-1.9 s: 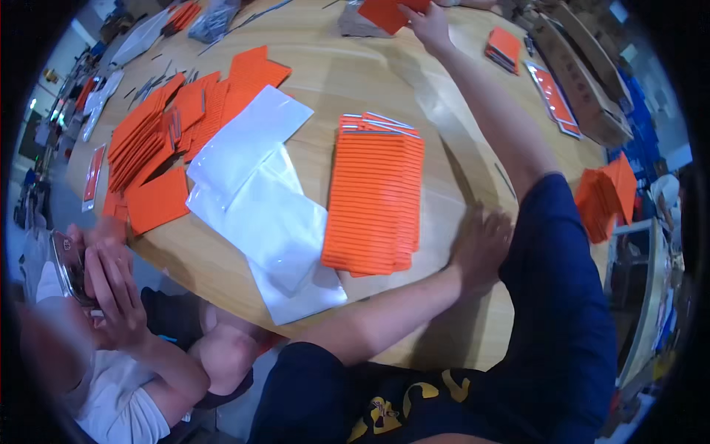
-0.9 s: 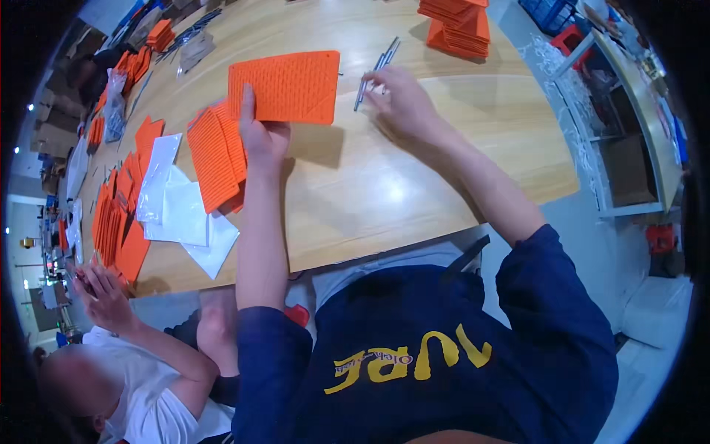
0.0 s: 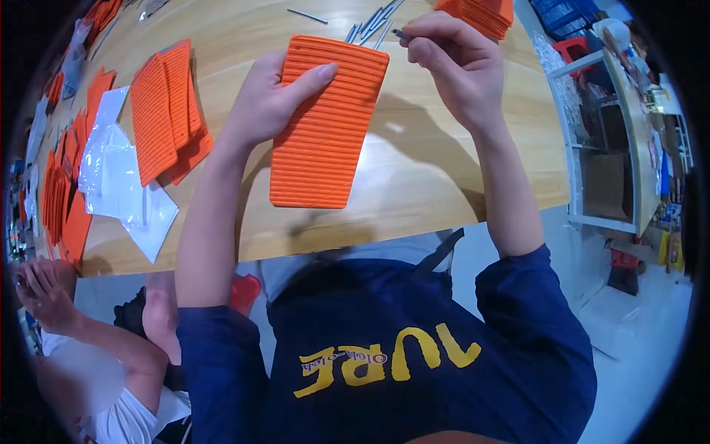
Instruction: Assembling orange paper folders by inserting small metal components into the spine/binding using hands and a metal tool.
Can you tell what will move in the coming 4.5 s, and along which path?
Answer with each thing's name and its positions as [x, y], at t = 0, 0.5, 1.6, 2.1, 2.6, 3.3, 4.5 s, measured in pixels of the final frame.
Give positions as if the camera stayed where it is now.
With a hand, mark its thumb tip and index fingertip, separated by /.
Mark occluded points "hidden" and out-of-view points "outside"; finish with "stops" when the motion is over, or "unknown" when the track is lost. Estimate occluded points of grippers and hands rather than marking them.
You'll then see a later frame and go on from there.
orange ribbed sheet: [326, 120] [333, 131] [337, 139] [336, 139] [339, 133] [333, 144] [337, 152]
thin metal strip: [402, 34] [401, 42] [410, 34] [384, 44] [379, 52] [375, 69] [359, 70]
left hand: [329, 73]/[331, 80] [344, 88]/[342, 89] [354, 91]/[351, 94] [354, 92]/[352, 91] [348, 74]/[350, 81] [350, 87]/[348, 90] [355, 97]/[354, 105]
right hand: [410, 44]/[396, 24] [404, 45]/[395, 35] [420, 24]/[419, 14] [396, 36]/[401, 29] [392, 53]/[382, 43] [389, 75]/[374, 66] [366, 71]/[357, 74]

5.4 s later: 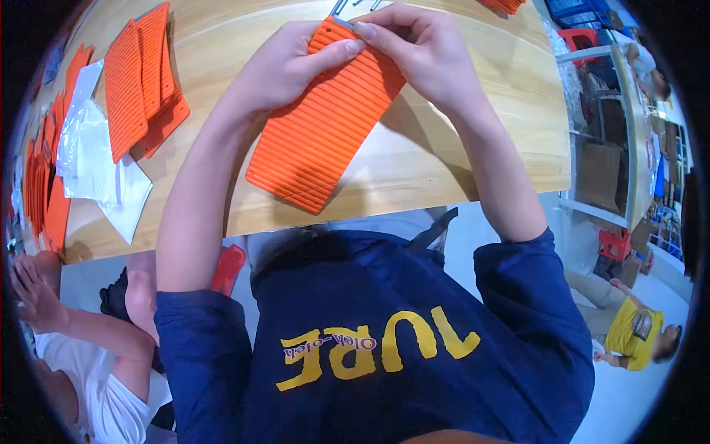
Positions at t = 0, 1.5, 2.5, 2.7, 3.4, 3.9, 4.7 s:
orange ribbed sheet: [324, 117] [329, 91] [336, 48] [300, 21] [147, 65] [133, 78] [133, 78]
thin metal strip: [352, 27] [342, 8] outside outside hidden hidden [115, 34]
left hand: [356, 53]/[353, 56] [330, 16]/[328, 0] [332, 40]/[334, 34] [285, 22]/[293, 5] [163, 46]/[134, 31] [281, 16]/outside outside
right hand: [361, 24]/[349, 20] [360, 24]/[362, 15] outside [349, 24]/outside outside outside [369, 42]/outside

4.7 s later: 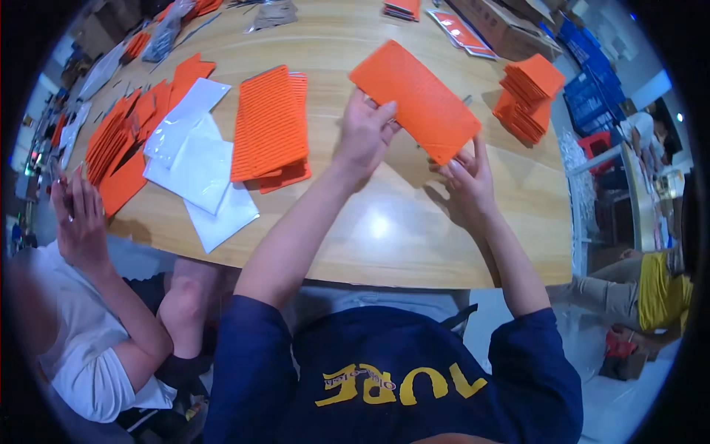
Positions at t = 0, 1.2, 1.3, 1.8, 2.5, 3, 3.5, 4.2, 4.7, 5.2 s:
orange ribbed sheet: [415, 101] outside [277, 2] outside [377, 88] [384, 120] [403, 156] [419, 189] [411, 198] [418, 197]
thin metal strip: hidden hidden hidden hidden hidden [452, 124] [474, 128] [486, 140] [485, 145] [473, 143]
left hand: [393, 104]/[386, 80] [427, 162]/[428, 151] [427, 156]/[426, 144] [415, 148]/[422, 128] [367, 88]/[370, 83] [366, 93]/[382, 96] [397, 108]/[407, 112] [438, 165]/[433, 159] [437, 173]/[432, 166] [444, 169]/[439, 167]
right hand: [445, 164]/[455, 131] outside outside outside [419, 126]/[414, 120] [458, 134]/[453, 120] [469, 142]/[467, 135] [483, 147]/[480, 137] [488, 134]/[481, 127] [480, 140]/[478, 130]

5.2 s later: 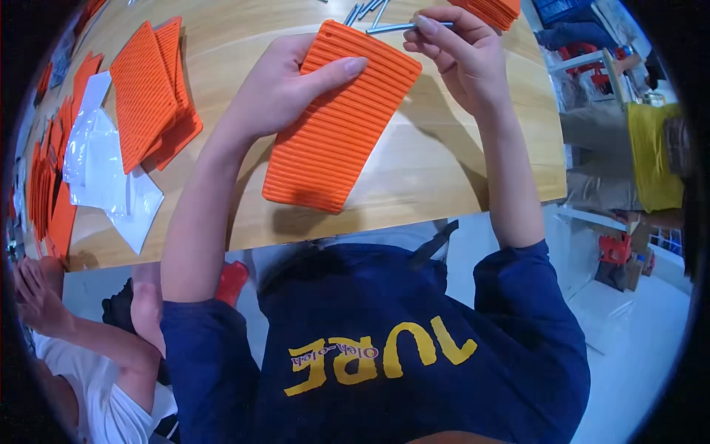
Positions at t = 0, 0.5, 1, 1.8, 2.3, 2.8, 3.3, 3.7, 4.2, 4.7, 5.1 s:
orange ribbed sheet: [335, 117] [329, 117] [328, 127] [333, 131] [336, 136] [346, 132] [350, 107] [360, 109] [359, 82] [220, 53] [224, 51]
thin metal strip: [406, 27] [388, 36] [385, 54] [368, 50] [363, 52] [358, 46] [357, 25] [369, 33] [379, 0] [220, 10] hidden
left hand: [362, 68]/[359, 68] [359, 68]/[355, 68] [357, 82]/[355, 80] [358, 85]/[360, 84] [363, 89]/[356, 93] [365, 90]/[363, 84] [351, 42]/[343, 16] [357, 47]/[351, 25] [357, 56]/[338, 23] [234, 39]/[202, 32] [242, 36]/[216, 31]
right hand: [417, 21]/[412, 9] [412, 35]/[392, 29] [397, 59]/[382, 54] [372, 49]/[364, 54] [367, 53]/[358, 56] [363, 50]/[356, 42] [367, 50]/[390, 29] [371, 58]/[397, 39] [411, 18]/[418, 9] [361, 90]/[362, 29] outside

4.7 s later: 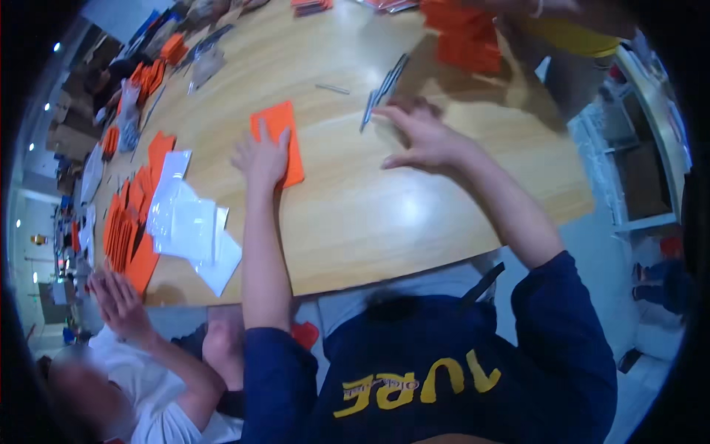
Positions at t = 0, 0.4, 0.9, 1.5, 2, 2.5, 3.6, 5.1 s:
orange ribbed sheet: hidden hidden outside outside [317, 120] [316, 120] [203, 50] [256, 49]
left hand: [286, 130]/[260, 124] [292, 128]/[271, 123] [289, 129]/[268, 124] [290, 129]/[269, 124] [316, 112]/[334, 111] [309, 122]/[307, 109] [360, 162]/[361, 148] [334, 136]/[339, 122]
right hand: [391, 161]/[380, 110] [427, 17]/outside [446, 15]/[449, 6] outside [363, 141]/[345, 137] [360, 154]/[355, 105] [201, 36]/[196, 24] [274, 44]/[268, 45]

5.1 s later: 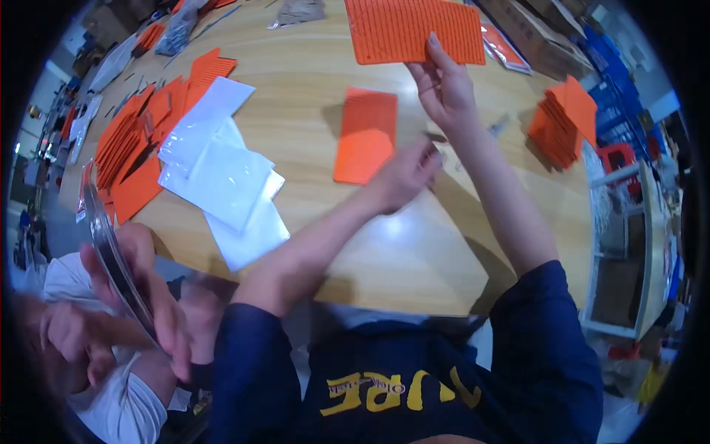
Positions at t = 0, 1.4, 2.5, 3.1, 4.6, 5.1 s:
orange ribbed sheet: [414, 29] [426, 116] [472, 231] [484, 146] [464, 177] [401, 19]
left hand: [439, 160]/[444, 148] [391, 107]/[405, 100] [321, 103]/[356, 97] [431, 155]/[444, 151] [455, 174]/[456, 169] [389, 133]/[385, 117]
right hand: [438, 40]/[425, 33] [458, 173]/[447, 169] [493, 265]/[483, 251] [519, 185]/[521, 160] [488, 178]/[475, 176] [397, 24]/[397, 16]

